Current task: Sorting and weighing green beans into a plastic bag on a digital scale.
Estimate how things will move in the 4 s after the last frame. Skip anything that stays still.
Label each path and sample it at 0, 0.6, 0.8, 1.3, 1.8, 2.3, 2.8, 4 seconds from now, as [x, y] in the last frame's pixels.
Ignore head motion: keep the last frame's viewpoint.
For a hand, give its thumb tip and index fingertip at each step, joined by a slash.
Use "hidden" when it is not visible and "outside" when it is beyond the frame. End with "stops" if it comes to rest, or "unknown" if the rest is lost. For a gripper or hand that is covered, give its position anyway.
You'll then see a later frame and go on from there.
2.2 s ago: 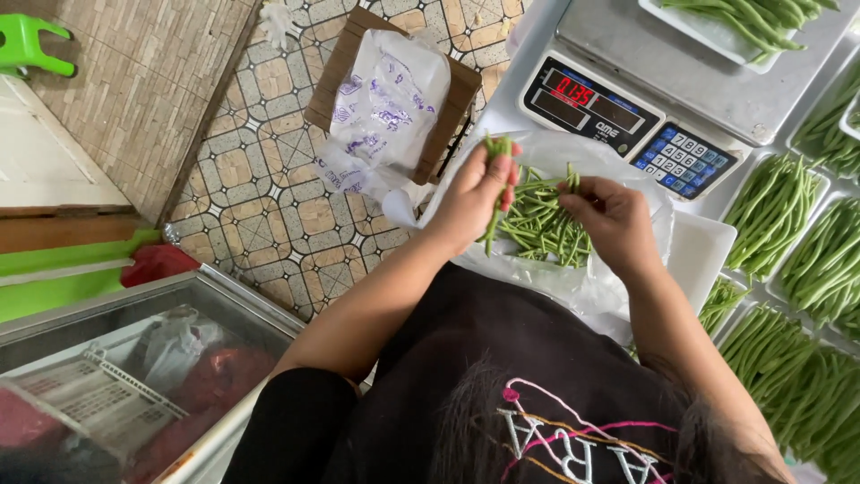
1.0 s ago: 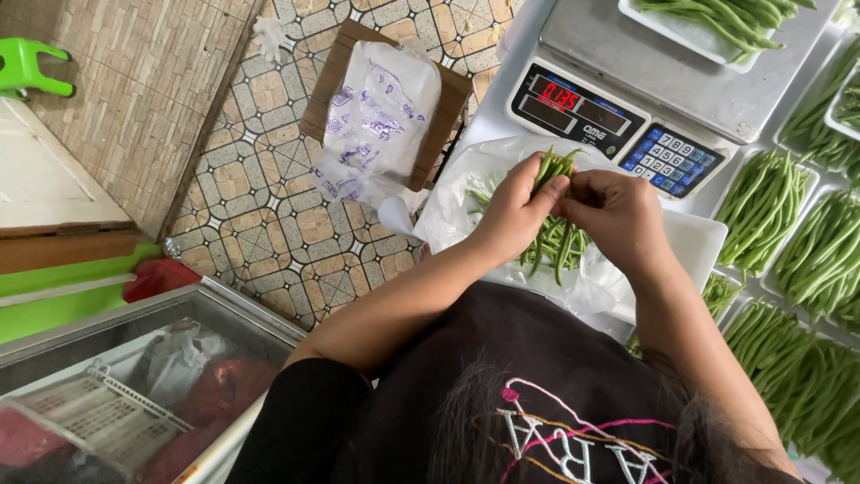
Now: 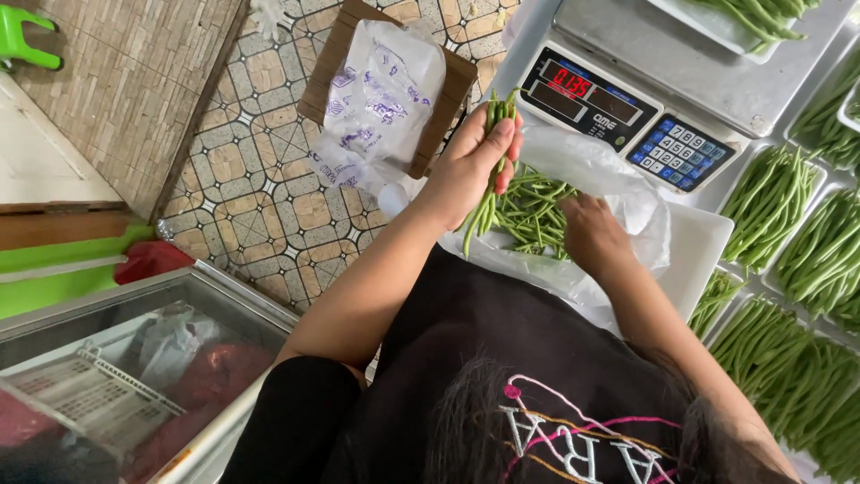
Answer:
bunch of green beans: [494, 161] [505, 166] [491, 167] [501, 176] [562, 191] [572, 185] [581, 194] [574, 196]
green bean: hidden hidden hidden [583, 213] [648, 235] [601, 218] [612, 225] [595, 193]
left hand: [506, 121]/[518, 127] [525, 129]/[535, 134] [504, 124]/[518, 123] [517, 130]/[529, 131] [572, 137]/[587, 140] [567, 136]/[578, 122] [576, 140]/[583, 137] [578, 160]/[584, 147]
right hand: [573, 224]/[559, 208] [500, 231]/[505, 212] [508, 229]/[512, 217] [596, 223]/[599, 210] [641, 267]/[651, 268] [611, 253]/[593, 253] [634, 227]/[629, 215] [603, 213]/[607, 206]

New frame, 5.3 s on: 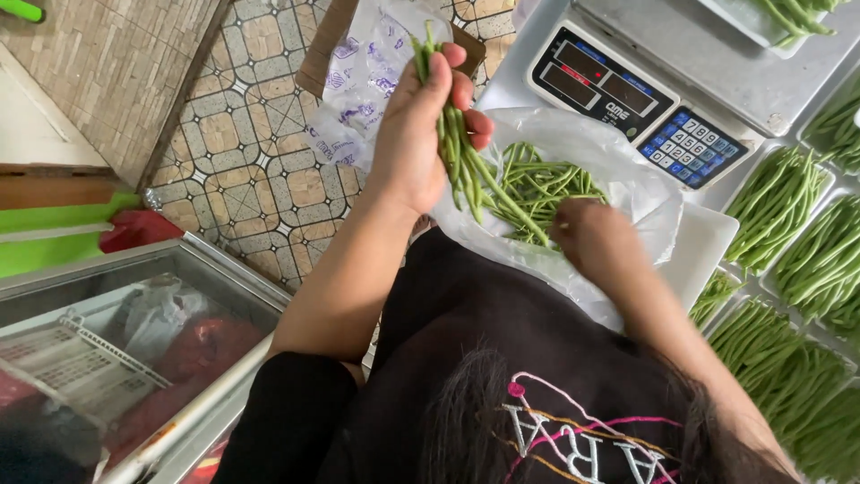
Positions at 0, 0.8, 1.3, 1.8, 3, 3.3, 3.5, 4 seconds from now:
bunch of green beans: [450, 132] [483, 150] [562, 190] [611, 170] outside outside outside outside
green bean: hidden [590, 234] [593, 184] hidden hidden hidden hidden hidden
left hand: [440, 61]/[464, 62] [492, 94]/[506, 99] [576, 143]/[593, 139] [636, 134]/[646, 138] outside [726, 22]/outside [736, 23]/outside [776, 39]/outside
right hand: [559, 227]/[562, 231] [595, 217]/[596, 210] [587, 205]/[594, 201] [579, 216]/[631, 157] outside outside outside outside

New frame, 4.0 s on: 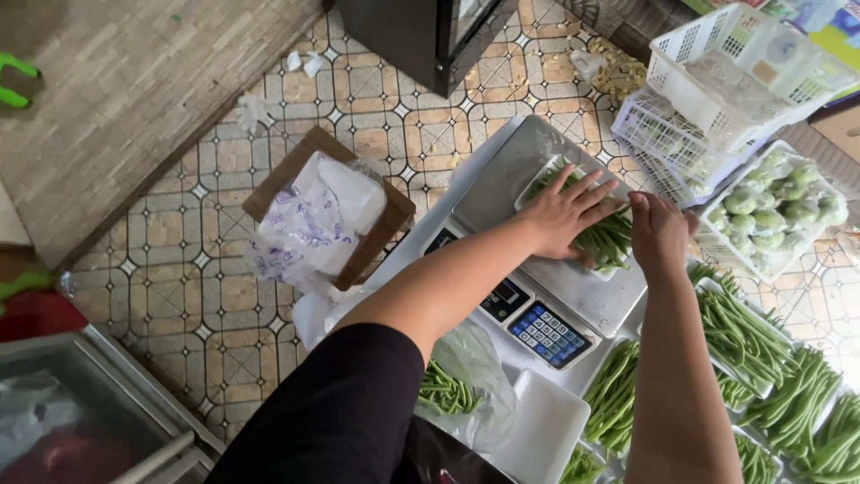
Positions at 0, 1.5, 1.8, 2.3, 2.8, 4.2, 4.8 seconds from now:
translucent plastic bag of green beans: [454, 387] [454, 387] [454, 387] [454, 387] [454, 387] [425, 371] [424, 372]
left hand: [594, 270]/[622, 199] [574, 244]/[606, 193] [577, 255]/[612, 190] [505, 193]/[478, 108] [340, 243]/[330, 205] [334, 428]/[367, 369] [388, 383]/[391, 351]
right hand: [635, 191]/[631, 194] [587, 255]/[624, 214] [595, 246]/[643, 203] [716, 284]/[724, 258] [708, 452]/[691, 400] [420, 396]/[426, 391] [416, 404]/[422, 395]

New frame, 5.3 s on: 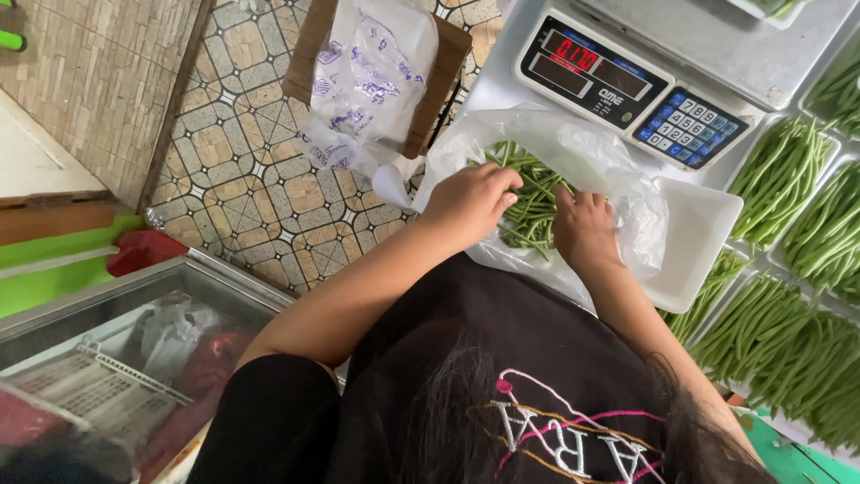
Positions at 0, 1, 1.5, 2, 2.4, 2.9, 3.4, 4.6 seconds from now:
translucent plastic bag of green beans: [544, 202] [542, 200] [550, 204] [566, 204] [569, 207] [562, 203] [553, 207] [553, 207]
green bean: hidden hidden hidden hidden [553, 198] [517, 176] [544, 194] [453, 165]
left hand: [511, 196]/[516, 185] [480, 185]/[501, 155] [503, 165]/[503, 164] [525, 187]/[527, 190] [558, 200]/[562, 196] [530, 167]/[534, 165] [543, 184]/[544, 174] [451, 148]/[474, 125]
right hand: [557, 223]/[550, 195] [552, 203]/[546, 193] [600, 211]/[580, 195] [616, 185]/[629, 196] [627, 186]/[617, 193] [596, 179]/[588, 186] [549, 220]/[542, 213] [516, 204]/[512, 203]

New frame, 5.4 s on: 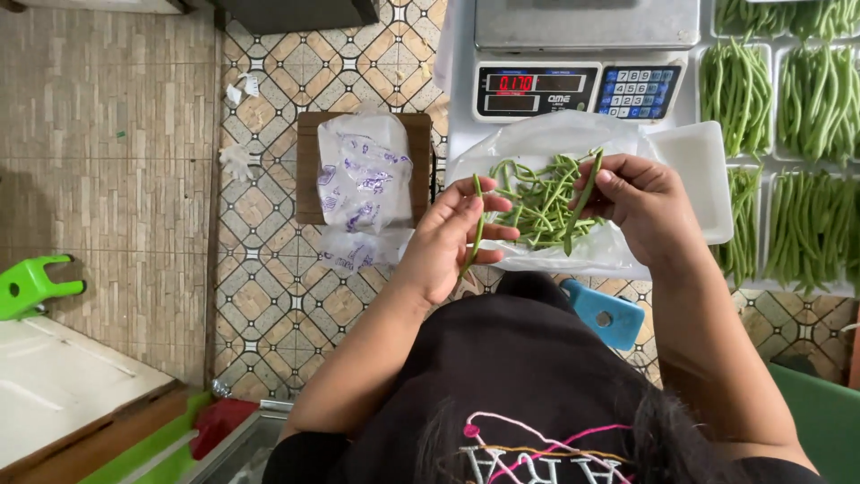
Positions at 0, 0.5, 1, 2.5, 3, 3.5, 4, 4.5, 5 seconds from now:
green bean: [477, 226] [498, 206] [483, 218] [428, 255] [426, 258] [433, 259] [454, 265] [503, 248] [464, 250]
green bean: [583, 202] [511, 231] [500, 249] hidden hidden hidden hidden hidden hidden
green bean: hidden hidden hidden hidden hidden hidden [569, 221] [562, 242] [551, 218]
left hand: [482, 199]/[494, 186] [500, 203]/[505, 180] [486, 214]/[490, 188] [432, 244]/[437, 236] [429, 245]/[435, 235] [438, 243]/[442, 233] [457, 241]/[466, 231] [505, 222]/[513, 214] [464, 234]/[473, 223]
right hand: [597, 174]/[583, 170] [517, 201]/[519, 192] [495, 212]/[496, 208] [555, 193]/[550, 168] [566, 226]/[545, 218] [548, 234]/[542, 235] [561, 225]/[562, 228] [568, 257]/[559, 258] [556, 227]/[552, 229]

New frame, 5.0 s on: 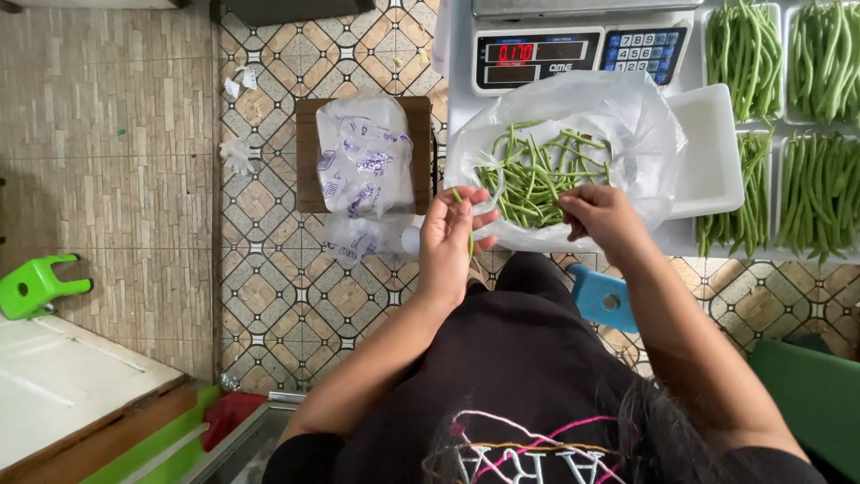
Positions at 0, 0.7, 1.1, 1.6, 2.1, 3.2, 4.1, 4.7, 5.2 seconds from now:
translucent plastic bag of green beans: [558, 165] [557, 182] [560, 179] [560, 182] [555, 179] [537, 179] [545, 179] stops
green bean: [468, 222] [445, 254] [435, 267] [425, 275] [425, 276] [422, 279] [478, 221] [480, 215] [486, 207]
green bean: hidden hidden hidden hidden hidden [562, 161] [571, 208] [546, 215] [509, 201]
left hand: [467, 204]/[476, 193] [518, 256]/[529, 249] [495, 266]/[501, 265] [496, 268]/[498, 268] [492, 270]/[498, 270] [498, 268]/[508, 261] [481, 223]/[493, 217] [476, 188]/[489, 171] [482, 178]/[491, 156]
right hand: [561, 201]/[558, 203] [591, 260]/[576, 251] [549, 203]/[556, 168] [575, 179]/[573, 151] [542, 194]/[545, 147] [558, 179]/[561, 172] [565, 197]/[556, 186] [550, 222]/[542, 204] [527, 230]/[525, 209]

